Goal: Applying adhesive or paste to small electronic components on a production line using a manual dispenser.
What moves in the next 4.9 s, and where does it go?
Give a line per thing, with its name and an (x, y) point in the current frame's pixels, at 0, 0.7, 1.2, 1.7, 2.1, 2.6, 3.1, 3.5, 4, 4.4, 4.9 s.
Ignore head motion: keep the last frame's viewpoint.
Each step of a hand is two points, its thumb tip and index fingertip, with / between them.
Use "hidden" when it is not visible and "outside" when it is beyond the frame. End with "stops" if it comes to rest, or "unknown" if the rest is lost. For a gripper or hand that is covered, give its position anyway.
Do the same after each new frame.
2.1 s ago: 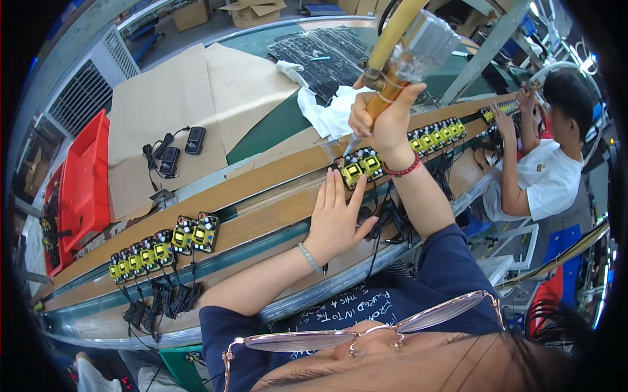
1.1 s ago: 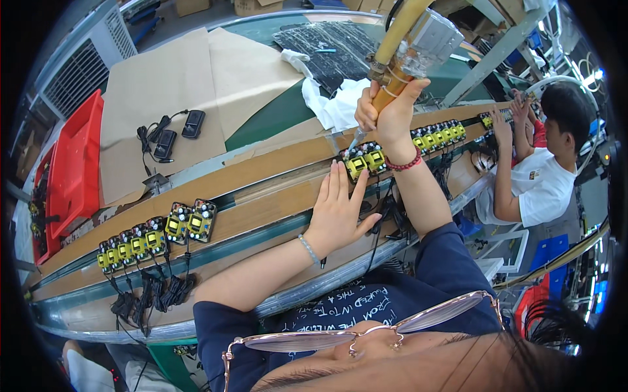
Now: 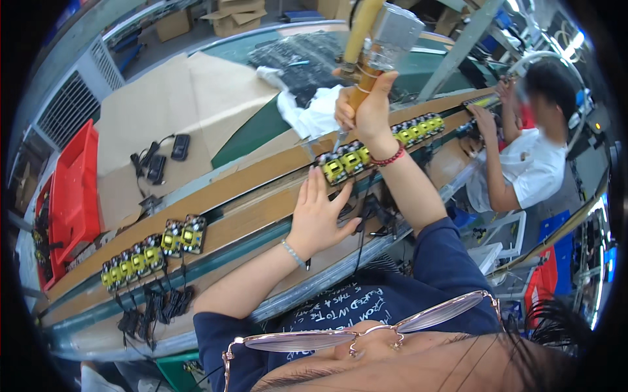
gold adhesive dispenser with hose: (369, 74) (353, 88) (341, 87) (364, 87) (355, 97) (355, 97) (355, 97) (355, 97) (355, 97) (355, 97) (371, 85)
black adapter with yellow circuit board and cord: (156, 168) (156, 168) (156, 168) (156, 168) (156, 168) (156, 168) (152, 154) (99, 293) (168, 251) (195, 235) (197, 236)
black adapter with yellow circuit board and cord: (181, 147) (181, 147) (181, 147) (181, 147) (181, 147) (181, 147) (171, 154) (305, 127) (343, 160) (348, 160) (356, 156)
row of seven yellow circuit boards with cords: (149, 254) (149, 254) (149, 254) (149, 254) (151, 253) (254, 207) (258, 204) (258, 204) (258, 204) (275, 197) (279, 191)
long row of yellow circuit boards with cords: (353, 160) (393, 146) (420, 127) stops
left hand: (357, 219)/(353, 181) (378, 205)/(375, 170) (418, 164)/(414, 141) (217, 225)/(209, 214) (115, 268)/(110, 271) (182, 226)/(180, 235) (155, 161)/(146, 157) (70, 296)/(88, 276) (162, 229)/(157, 248) (185, 208)/(179, 237) (196, 226)/(186, 246)
right hand: (399, 77)/(334, 78) (318, 101)/(316, 100) (310, 98)/(306, 99) (338, 106)/(339, 106) (175, 231)/(180, 192) (274, 189)/(260, 172) (181, 158)/(176, 150) (325, 96)/(275, 113) (345, 146)/(349, 153) (342, 151)/(359, 154) (406, 84)/(334, 71)

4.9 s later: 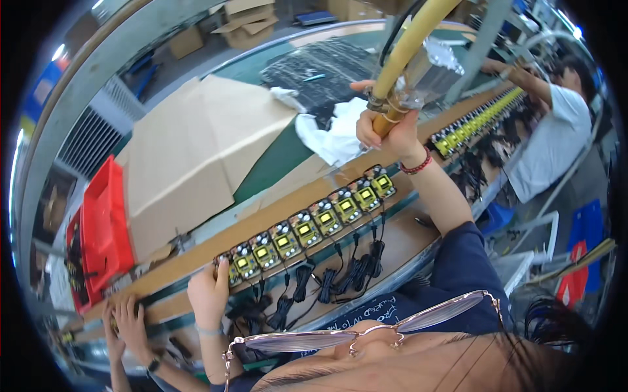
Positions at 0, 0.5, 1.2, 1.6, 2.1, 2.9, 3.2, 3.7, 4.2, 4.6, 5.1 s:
gold adhesive dispenser with hose: (394, 110) (405, 114) (395, 98) (400, 95) (412, 93) (407, 96) (377, 115) (378, 106) (382, 104) (393, 106) (356, 119)
left hand: (227, 262)/(219, 279) (223, 268)/(215, 288) (222, 269)/(214, 288) (222, 270)/(215, 289) (223, 270)/(214, 289) (227, 274)/(219, 286) (230, 277)/(220, 288) (233, 275)/(221, 285) (233, 276)/(222, 287) (230, 272)/(220, 284) (233, 263)/(225, 275)
right hand: (434, 103)/(351, 89) (430, 108)/(375, 123) (417, 97)/(373, 115) (423, 96)/(377, 113) (440, 90)/(384, 117) (450, 87)/(368, 90) (412, 109)/(347, 109) (418, 96)/(362, 113) (420, 93)/(357, 103) (431, 100)/(367, 104) (395, 107)/(323, 116)

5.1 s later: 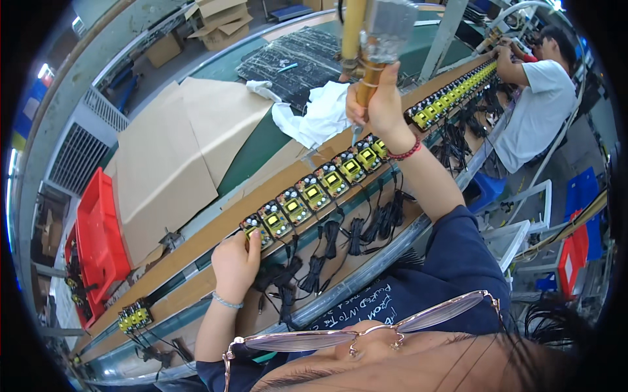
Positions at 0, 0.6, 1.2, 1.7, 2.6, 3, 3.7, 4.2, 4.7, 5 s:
gold adhesive dispenser with hose: (374, 71) (360, 72) (366, 71) (377, 64) (361, 69) (349, 78) (354, 72) (364, 71) (353, 77) (326, 98)
right hand: (399, 63)/(340, 81) (380, 68)/(346, 91) (388, 63)/(347, 85) (399, 60)/(354, 79) (388, 58)/(325, 83) (377, 71)/(327, 94) (379, 65)/(331, 87) (391, 67)/(343, 88) (382, 65)/(319, 82) (347, 87)/(304, 113)

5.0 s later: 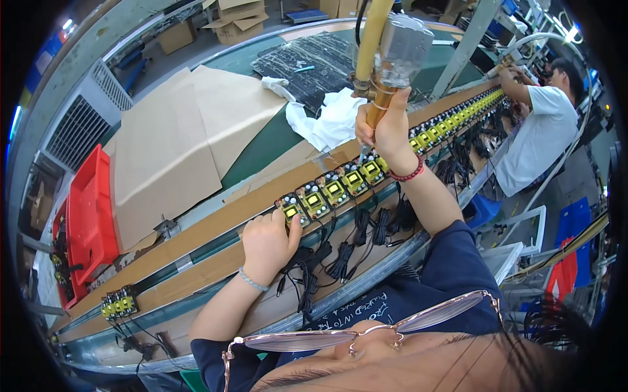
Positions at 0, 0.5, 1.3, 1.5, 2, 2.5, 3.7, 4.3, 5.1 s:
gold adhesive dispenser with hose: (387, 93) (380, 90) (396, 81) (397, 89) (393, 86) (380, 87) (391, 84) (375, 93) (357, 92)
right hand: (410, 87)/(361, 105) (404, 84)/(367, 115) (421, 81)/(368, 97) (422, 89)/(372, 99) (424, 83)/(353, 85) (413, 87)/(357, 106) (420, 83)/(355, 94) (403, 90)/(352, 108) (394, 89)/(333, 112)

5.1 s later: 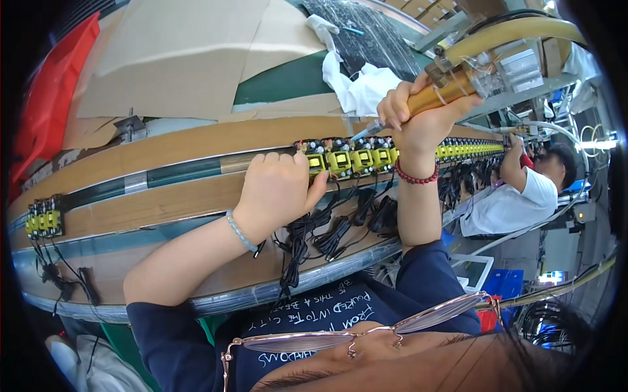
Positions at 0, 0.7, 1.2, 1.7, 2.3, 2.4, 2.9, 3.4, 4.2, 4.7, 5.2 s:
gold adhesive dispenser with hose: (453, 86) (457, 89) (464, 93) (471, 91) (449, 88) (447, 89) (451, 86) (458, 106) (448, 105) (453, 107) (449, 100)
black adapter with yellow circuit board and cord: (313, 161) (312, 162) (310, 163) (312, 164) (317, 165) (317, 165) (317, 165) (313, 169) (317, 175) stops
row of seven yellow circuit boards with cords: (394, 156) (394, 156) (394, 156) (394, 156) (394, 156) (394, 156) (394, 156) (383, 163) (360, 172) (379, 163) (379, 163)
left hand: (320, 178)/(297, 173) (318, 178)/(294, 179) (314, 180)/(291, 181) (321, 183)/(297, 179) (325, 183)/(301, 181) (326, 184)/(301, 181) (325, 185)/(300, 180) (319, 191)/(296, 164) (317, 198)/(309, 146) stops
right hand: (488, 108)/(414, 88) (491, 114)/(416, 87) (492, 120)/(419, 92) (504, 114)/(415, 50) (482, 107)/(403, 86) (482, 107)/(404, 86) (490, 109)/(397, 67) (489, 129)/(413, 105) (497, 143)/(384, 72) (497, 133)/(401, 93) (497, 129)/(389, 76)

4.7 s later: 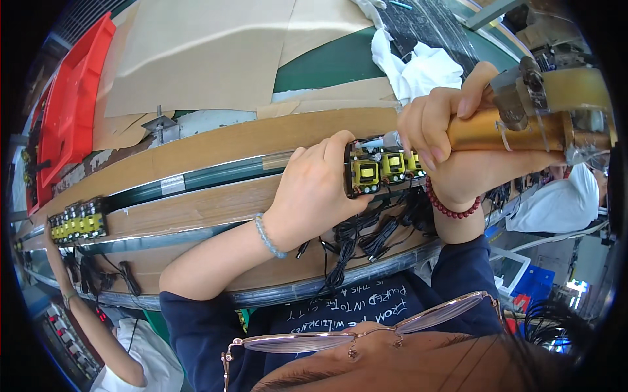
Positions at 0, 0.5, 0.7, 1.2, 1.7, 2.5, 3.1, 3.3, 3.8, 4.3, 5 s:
gold adhesive dispenser with hose: (525, 129) (522, 121) (527, 132) (480, 126) (530, 108) (529, 108) (469, 184) (475, 186) (481, 168) (491, 174) (494, 174)
black adapter with yellow circuit board and cord: (365, 170) (364, 170) (361, 170) (354, 165) (344, 158) (360, 169) (352, 163) (353, 164) (356, 165) (365, 162) (363, 164)
left hand: (362, 194)/(357, 139) (364, 194)/(357, 141) (363, 194)/(355, 141) (359, 193)/(345, 142) (346, 182)/(332, 137) (355, 200)/(360, 159) (332, 199)/(356, 161) unknown
right hand: (564, 170)/(468, 101) (566, 166)/(454, 78) (565, 174)/(458, 81) (520, 150)/(426, 96) (558, 135)/(485, 89) (556, 127)/(491, 70) (521, 215)/(391, 148) (524, 220)/(394, 147) (530, 198)/(401, 135) (535, 205)/(422, 149) (527, 188)/(439, 144)

